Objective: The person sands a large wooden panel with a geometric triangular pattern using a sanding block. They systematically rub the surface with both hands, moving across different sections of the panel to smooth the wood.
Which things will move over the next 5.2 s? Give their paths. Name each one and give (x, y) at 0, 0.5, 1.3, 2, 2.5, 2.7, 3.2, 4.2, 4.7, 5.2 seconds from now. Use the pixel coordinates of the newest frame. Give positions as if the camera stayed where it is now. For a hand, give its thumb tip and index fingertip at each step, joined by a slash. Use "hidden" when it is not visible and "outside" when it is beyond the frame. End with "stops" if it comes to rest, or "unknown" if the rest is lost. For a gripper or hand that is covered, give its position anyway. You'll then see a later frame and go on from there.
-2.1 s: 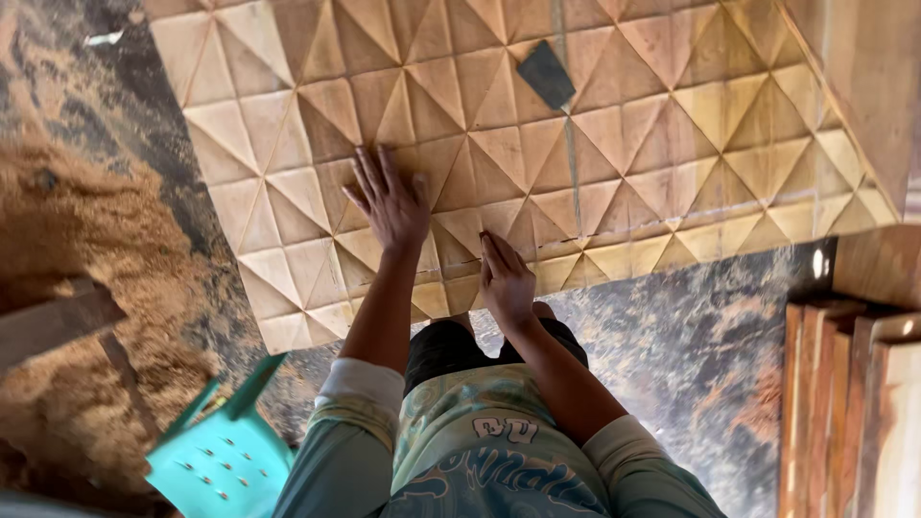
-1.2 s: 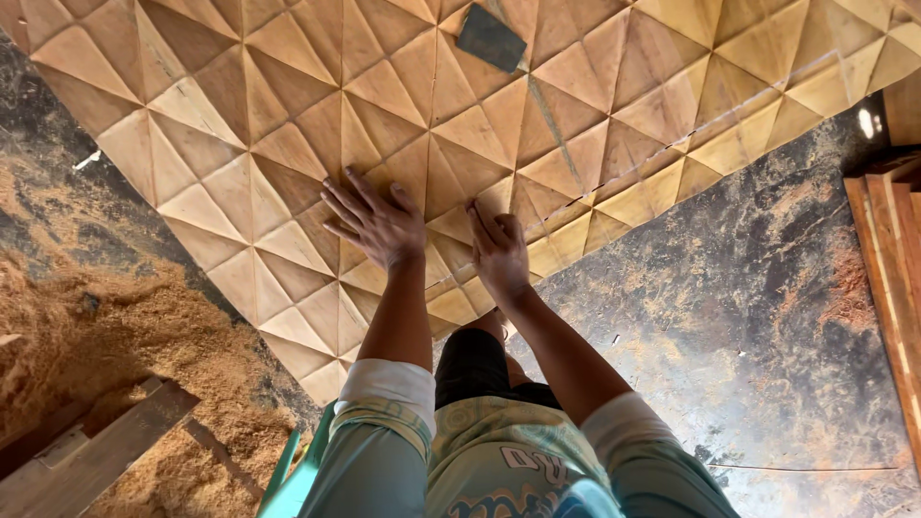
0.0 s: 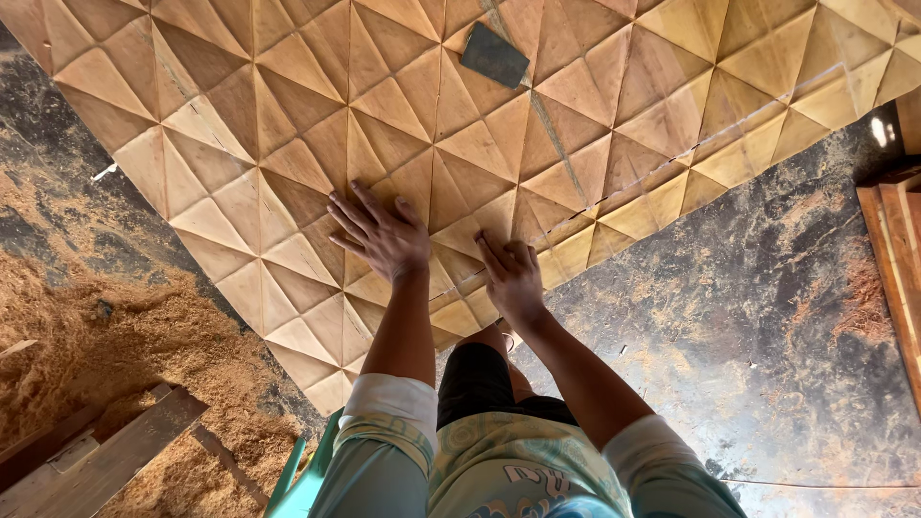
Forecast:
small folded piece of sandpaper: (479, 236) (474, 208) (488, 224) (486, 227) (491, 227) (485, 223) (490, 224) (511, 208) (521, 200) (513, 219)
right hand: (491, 254)/(475, 226) (487, 249)/(481, 222) (499, 252)/(488, 225) (500, 253)/(487, 226) (498, 252)/(486, 222) (496, 251)/(485, 223) (497, 243)/(486, 220) (472, 263)/(506, 214) (472, 255)/(517, 209) (468, 260)/(514, 216)

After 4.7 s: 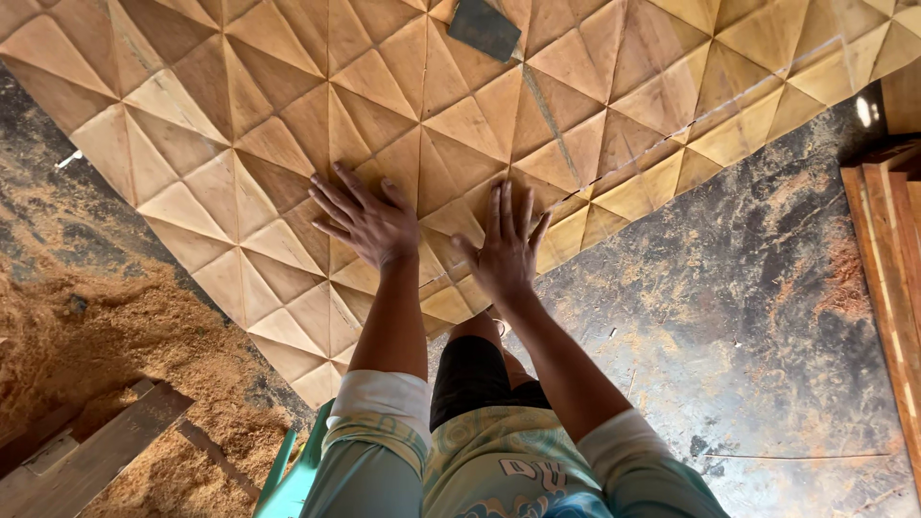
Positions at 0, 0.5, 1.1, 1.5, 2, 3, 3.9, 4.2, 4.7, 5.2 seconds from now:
small folded piece of sandpaper: (501, 184) (494, 204) (505, 180) (505, 203) (475, 179) (478, 176) (494, 199) (499, 190) (500, 175) (502, 160)
left hand: (382, 179)/(330, 164) (383, 182)/(332, 167) (391, 166)/(341, 148) (392, 167)/(341, 149) (380, 170)/(328, 155) stops
right hand: (451, 243)/(497, 195) (448, 248)/(494, 201) (460, 229)/(508, 179) (455, 237)/(502, 188) (456, 247)/(478, 194) (445, 245)/(480, 192) (445, 238)/(494, 184) (447, 237)/(496, 185) (447, 236)/(496, 183) (448, 228)/(499, 178)

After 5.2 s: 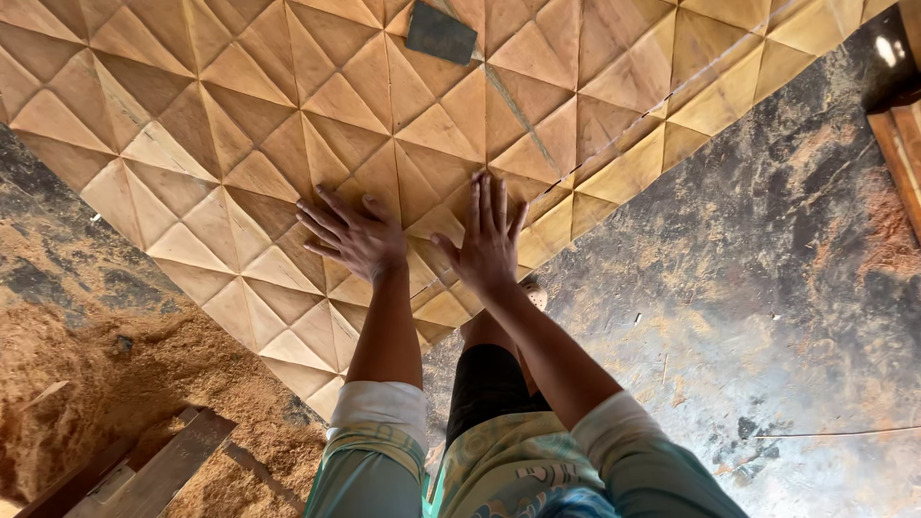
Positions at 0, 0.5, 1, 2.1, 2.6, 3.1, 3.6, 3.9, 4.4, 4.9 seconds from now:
small folded piece of sandpaper: (479, 176) (482, 209) (484, 176) (489, 189) (507, 189) (515, 202) (510, 200) (507, 199) (509, 162) (578, 233)
left hand: (364, 196)/(314, 188) (368, 195)/(318, 186) (365, 194)/(316, 186) (377, 198)/(327, 192) (398, 195)/(351, 186) (401, 187)/(353, 177) (401, 194)/(350, 186) (395, 188)/(343, 182) (395, 187)/(343, 181) (406, 189)/(358, 182)
right hand: (433, 246)/(479, 193) (436, 253)/(479, 200) (441, 245)/(484, 193) (482, 224)/(485, 193) (500, 209)/(505, 190) (514, 214)/(510, 195) (511, 218)/(511, 190) (505, 214)/(505, 187) (506, 208)/(507, 182) (585, 227)/(587, 222)

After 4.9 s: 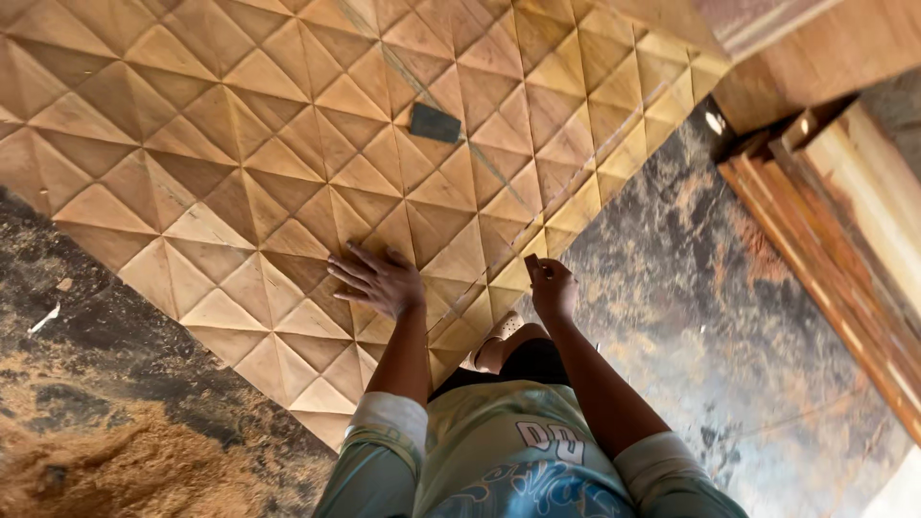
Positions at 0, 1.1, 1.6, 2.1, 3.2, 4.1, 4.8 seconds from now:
small folded piece of sandpaper: (532, 263) (406, 317) (395, 342) (386, 342) (400, 349) (406, 357) (402, 347)
left hand: (387, 239)/(345, 235) (412, 335)/(406, 316) (411, 361)/(390, 338) (427, 361)/(389, 346) (447, 366)/(397, 350) (392, 364)/(394, 353) (418, 363)/(403, 341)
right hand: (537, 257)/(538, 253) (438, 273)/(432, 252) (448, 248)/(453, 205) (433, 234)/(438, 192) (440, 235)/(446, 195) (441, 229)/(447, 186) (447, 231)/(452, 190)

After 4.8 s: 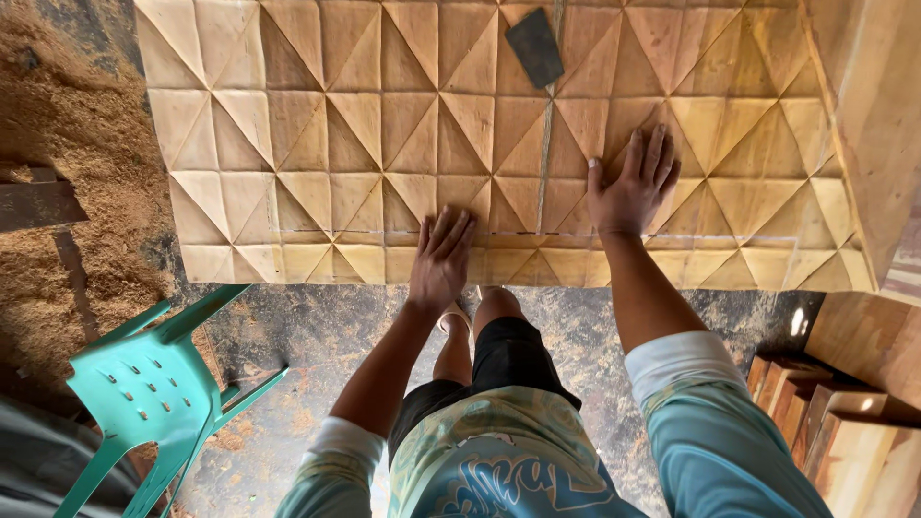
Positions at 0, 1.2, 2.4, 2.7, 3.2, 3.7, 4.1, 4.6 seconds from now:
small folded piece of sandpaper: (468, 216) (483, 193) (486, 188) (486, 190) (486, 192) (475, 223) (478, 221) (485, 193)
left hand: (468, 241)/(475, 212) (500, 248)/(479, 197) (497, 252)/(479, 199) (497, 252)/(480, 200) (502, 247)/(485, 194) (496, 263)/(479, 209) (503, 266)/(481, 209) (516, 251)/(480, 201)

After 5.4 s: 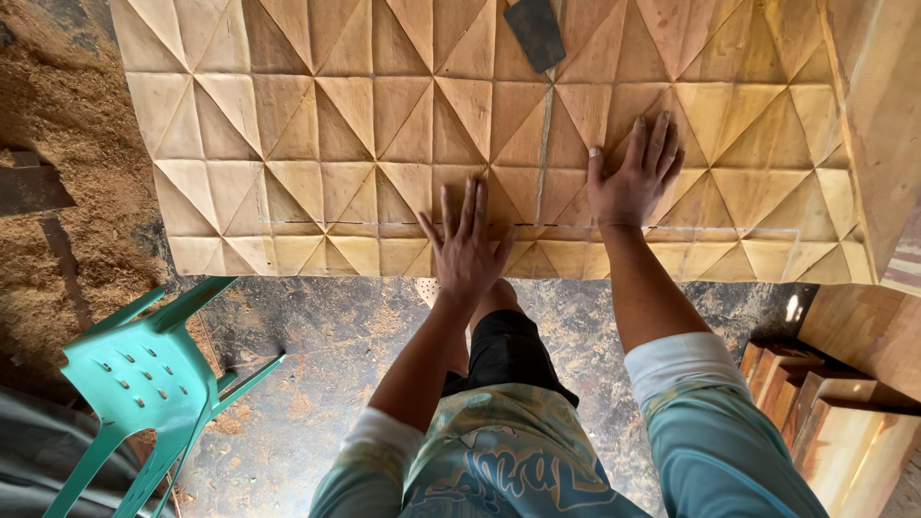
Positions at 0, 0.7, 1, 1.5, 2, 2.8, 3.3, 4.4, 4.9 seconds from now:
small folded piece of sandpaper: (478, 181) (477, 210) (480, 208) (489, 194) (486, 208) (482, 195) (487, 169) (494, 174) (499, 168)
left hand: (512, 241)/(480, 193) (512, 253)/(478, 207) (485, 260)/(477, 214) (518, 262)/(490, 205) (514, 257)/(490, 200) (514, 250)/(488, 196) (515, 237)/(489, 184) (520, 238)/(495, 187) (519, 237)/(500, 188)

